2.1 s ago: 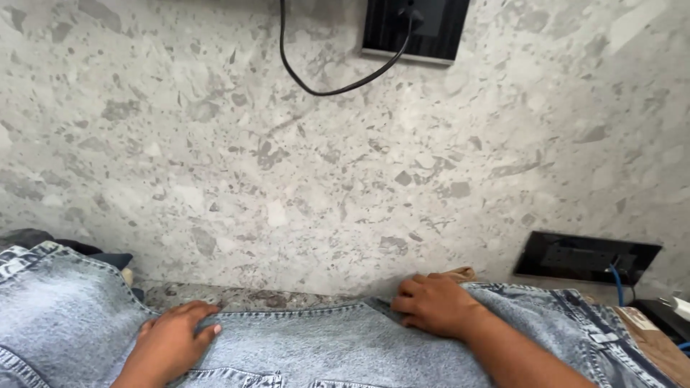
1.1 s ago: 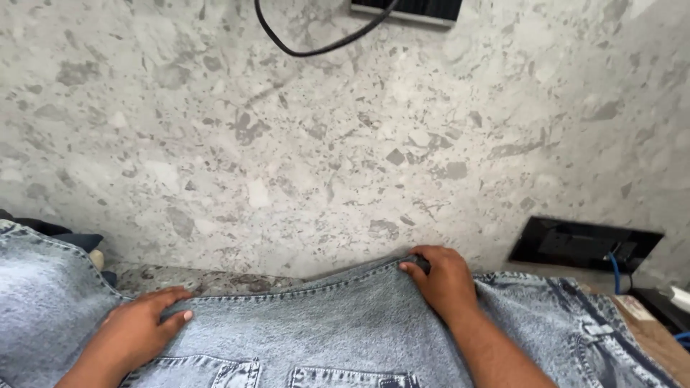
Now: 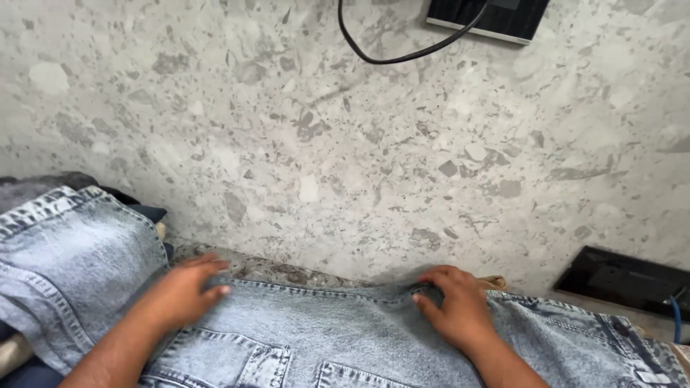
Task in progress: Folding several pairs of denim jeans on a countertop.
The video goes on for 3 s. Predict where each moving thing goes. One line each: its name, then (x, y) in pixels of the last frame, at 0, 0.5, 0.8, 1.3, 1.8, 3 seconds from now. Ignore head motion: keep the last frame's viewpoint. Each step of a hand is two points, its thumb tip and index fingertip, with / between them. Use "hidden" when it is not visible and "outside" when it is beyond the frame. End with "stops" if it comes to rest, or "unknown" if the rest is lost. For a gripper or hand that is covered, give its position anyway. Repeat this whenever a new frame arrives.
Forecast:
light blue denim jeans: (329, 336) (323, 332) (327, 329) (314, 335) (306, 333) (307, 322)
left hand: (233, 291)/(230, 269) outside/(550, 315) unknown
right hand: (420, 297)/(426, 280) (415, 316)/(414, 292) (417, 318)/(415, 294) (408, 315)/(407, 295) (401, 319)/(403, 302) (387, 329)/(390, 318)

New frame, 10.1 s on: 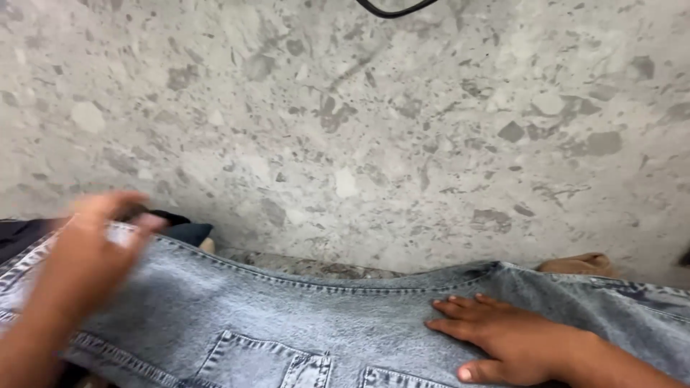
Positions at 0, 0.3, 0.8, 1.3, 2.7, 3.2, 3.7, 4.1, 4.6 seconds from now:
light blue denim jeans: (356, 332) (360, 326) (348, 319) (359, 311) (411, 317) (409, 314) (410, 317) (386, 317) (401, 320)
left hand: (165, 236)/(149, 213) outside/(368, 373) (103, 297)/(70, 261) (22, 286)/outside (298, 361)/(305, 306) (290, 375)/(307, 339) (288, 352)/(288, 357) (293, 353)/(294, 347) (292, 355)/(292, 361)
right hand: (460, 377)/(431, 323) (459, 373)/(433, 324) (455, 333)/(436, 314) (451, 323)/(433, 308) (471, 346)/(450, 324) (473, 341)/(454, 325) (477, 338)/(455, 323) (452, 337)/(442, 319) (323, 333)/(322, 302)

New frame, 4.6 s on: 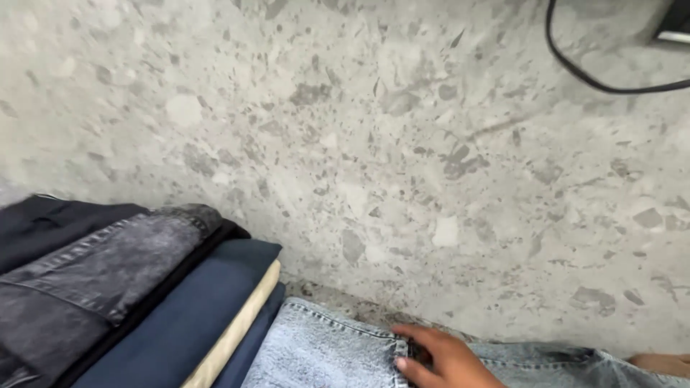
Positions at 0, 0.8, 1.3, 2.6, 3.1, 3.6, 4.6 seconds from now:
light blue denim jeans: (507, 369) (503, 366) (503, 370) (508, 363) (508, 369) (551, 384) (560, 373)
left hand: outside (369, 325)/(359, 323) (315, 317)/(279, 293) (315, 282)/(299, 279) (315, 287)/(298, 281) (341, 291)/(326, 266) (369, 301)/(368, 307)
right hand: (402, 363)/(395, 326) (406, 307)/(409, 290) (409, 308)/(422, 301) unknown

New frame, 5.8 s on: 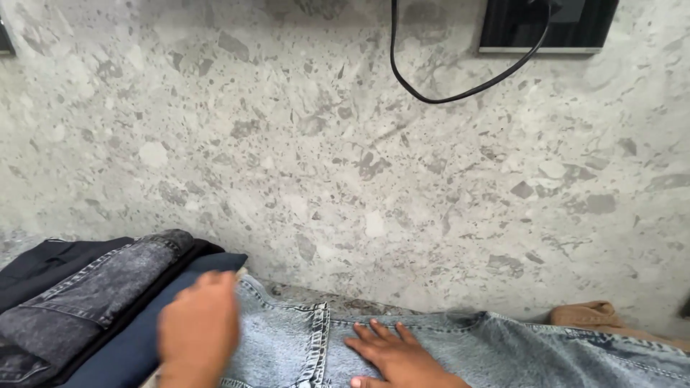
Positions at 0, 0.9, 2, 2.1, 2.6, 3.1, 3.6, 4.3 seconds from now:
light blue denim jeans: (453, 350) (450, 361) (449, 364) (452, 362) (449, 363) (445, 360) (436, 361) (440, 357)
left hand: (246, 305)/(232, 297) outside/(293, 378) (337, 386)/(332, 337) outside/(339, 359) (329, 385)/(335, 353) (232, 307)/(206, 291) (264, 307)/(253, 287) (234, 320)/(214, 320)
right hand: (354, 385)/(349, 342) (366, 387)/(357, 366) outside/(354, 365) outside/(355, 366) outside/(355, 368) outside/(353, 366) stops

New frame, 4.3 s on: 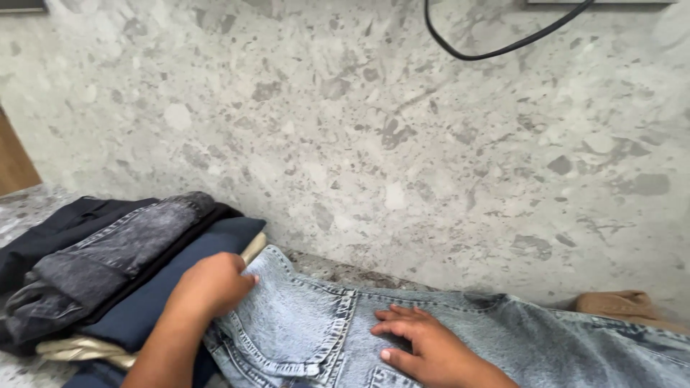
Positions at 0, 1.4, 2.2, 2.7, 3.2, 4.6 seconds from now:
light blue denim jeans: (464, 336) (476, 339) (477, 339) (475, 337) (482, 337) (487, 343)
left hand: (257, 286)/(239, 285) (334, 341)/(322, 335) (297, 297)/(307, 305) (320, 358)/(315, 334) (301, 318)/(293, 313) (338, 330)/(327, 341)
right hand: (383, 356)/(373, 333) (381, 347)/(372, 338) (385, 339)/(376, 332) (386, 342)/(376, 334) (394, 324)/(384, 316) (398, 326)/(389, 316)

